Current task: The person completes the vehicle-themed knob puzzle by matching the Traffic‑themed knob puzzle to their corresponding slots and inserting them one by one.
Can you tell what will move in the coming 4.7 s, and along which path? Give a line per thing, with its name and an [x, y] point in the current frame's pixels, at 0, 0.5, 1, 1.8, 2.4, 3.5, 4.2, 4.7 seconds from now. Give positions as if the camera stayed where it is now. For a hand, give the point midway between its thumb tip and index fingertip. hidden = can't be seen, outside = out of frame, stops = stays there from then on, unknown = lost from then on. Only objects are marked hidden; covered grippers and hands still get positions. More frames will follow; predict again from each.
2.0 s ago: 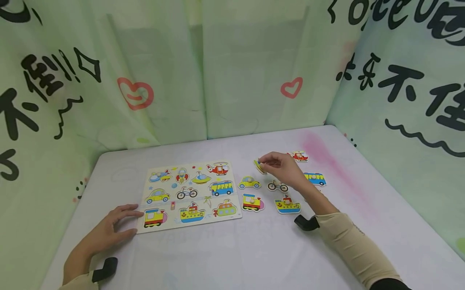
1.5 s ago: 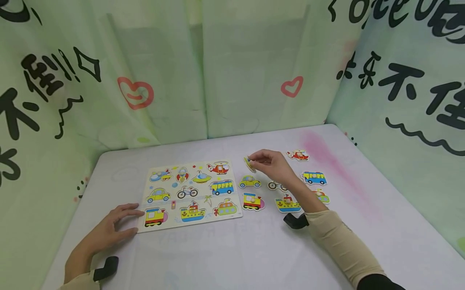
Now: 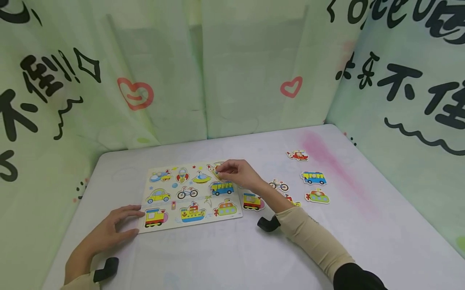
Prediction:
yellow and blue UFO puzzle piece: [216, 173] [211, 175] [204, 177] stops
right hand: [225, 173] [218, 173] [212, 174] [207, 177] [206, 176] [210, 169] [227, 163] [241, 158]

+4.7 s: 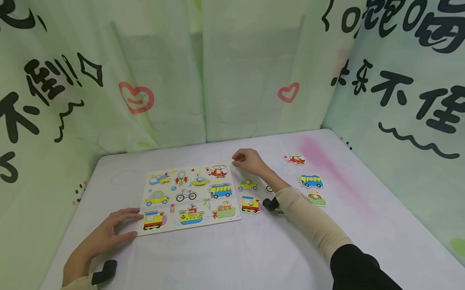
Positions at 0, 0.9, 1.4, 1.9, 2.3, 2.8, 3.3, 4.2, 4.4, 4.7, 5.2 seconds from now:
red helicopter puzzle piece: [296, 160] [296, 160] [296, 160] [296, 160] [296, 160] [293, 159] [292, 158] [283, 161] [278, 160] [267, 159] [254, 160]
right hand: [239, 161] [264, 155] [280, 153] [295, 155] [300, 155] [298, 158] [298, 156] [289, 157] [284, 157] [273, 157] [259, 158]

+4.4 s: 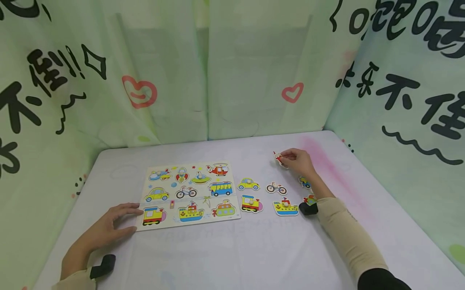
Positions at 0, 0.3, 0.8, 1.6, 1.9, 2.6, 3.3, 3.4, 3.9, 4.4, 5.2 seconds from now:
red helicopter puzzle piece: [280, 160] [270, 159] [256, 160] [231, 161] [223, 166] [217, 169] stops
right hand: [286, 157] [275, 156] [261, 158] [238, 160] [231, 162] [224, 165] [221, 167] stops

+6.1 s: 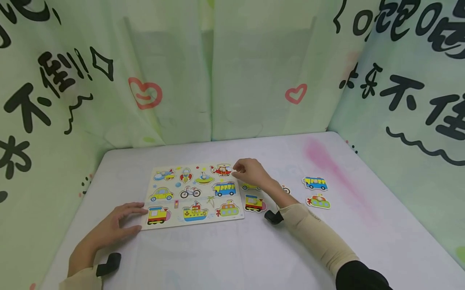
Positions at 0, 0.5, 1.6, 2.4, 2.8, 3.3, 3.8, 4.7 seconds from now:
yellow car puzzle piece: [249, 186] [249, 186] [244, 185] [218, 190] [198, 192] [185, 193] [172, 195] [159, 196]
right hand: [239, 172] [251, 178] [251, 180] [224, 187] [206, 189] [194, 190] [182, 191] [169, 190]

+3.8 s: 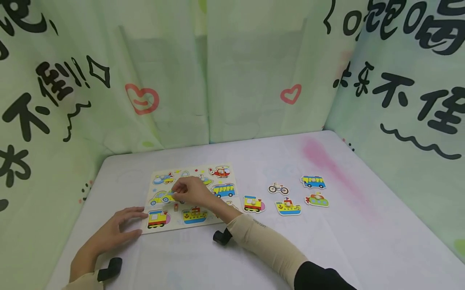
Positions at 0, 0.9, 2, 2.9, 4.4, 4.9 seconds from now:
yellow car puzzle piece: [171, 197] [158, 199] stops
right hand: [181, 194] [168, 193] [168, 195] [176, 186] [211, 188] [226, 189]

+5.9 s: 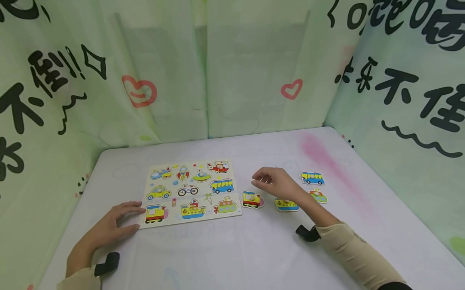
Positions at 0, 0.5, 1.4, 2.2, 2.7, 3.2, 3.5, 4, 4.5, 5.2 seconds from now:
bicycle puzzle piece: [278, 185] [278, 185] [276, 184] [275, 182] [263, 182] [247, 182] [237, 183] [223, 184] [212, 185] [198, 183]
right hand: [259, 181] [274, 179] [280, 182] [278, 180] [267, 179] [252, 179] [242, 179] [229, 180] [218, 181] [205, 180]

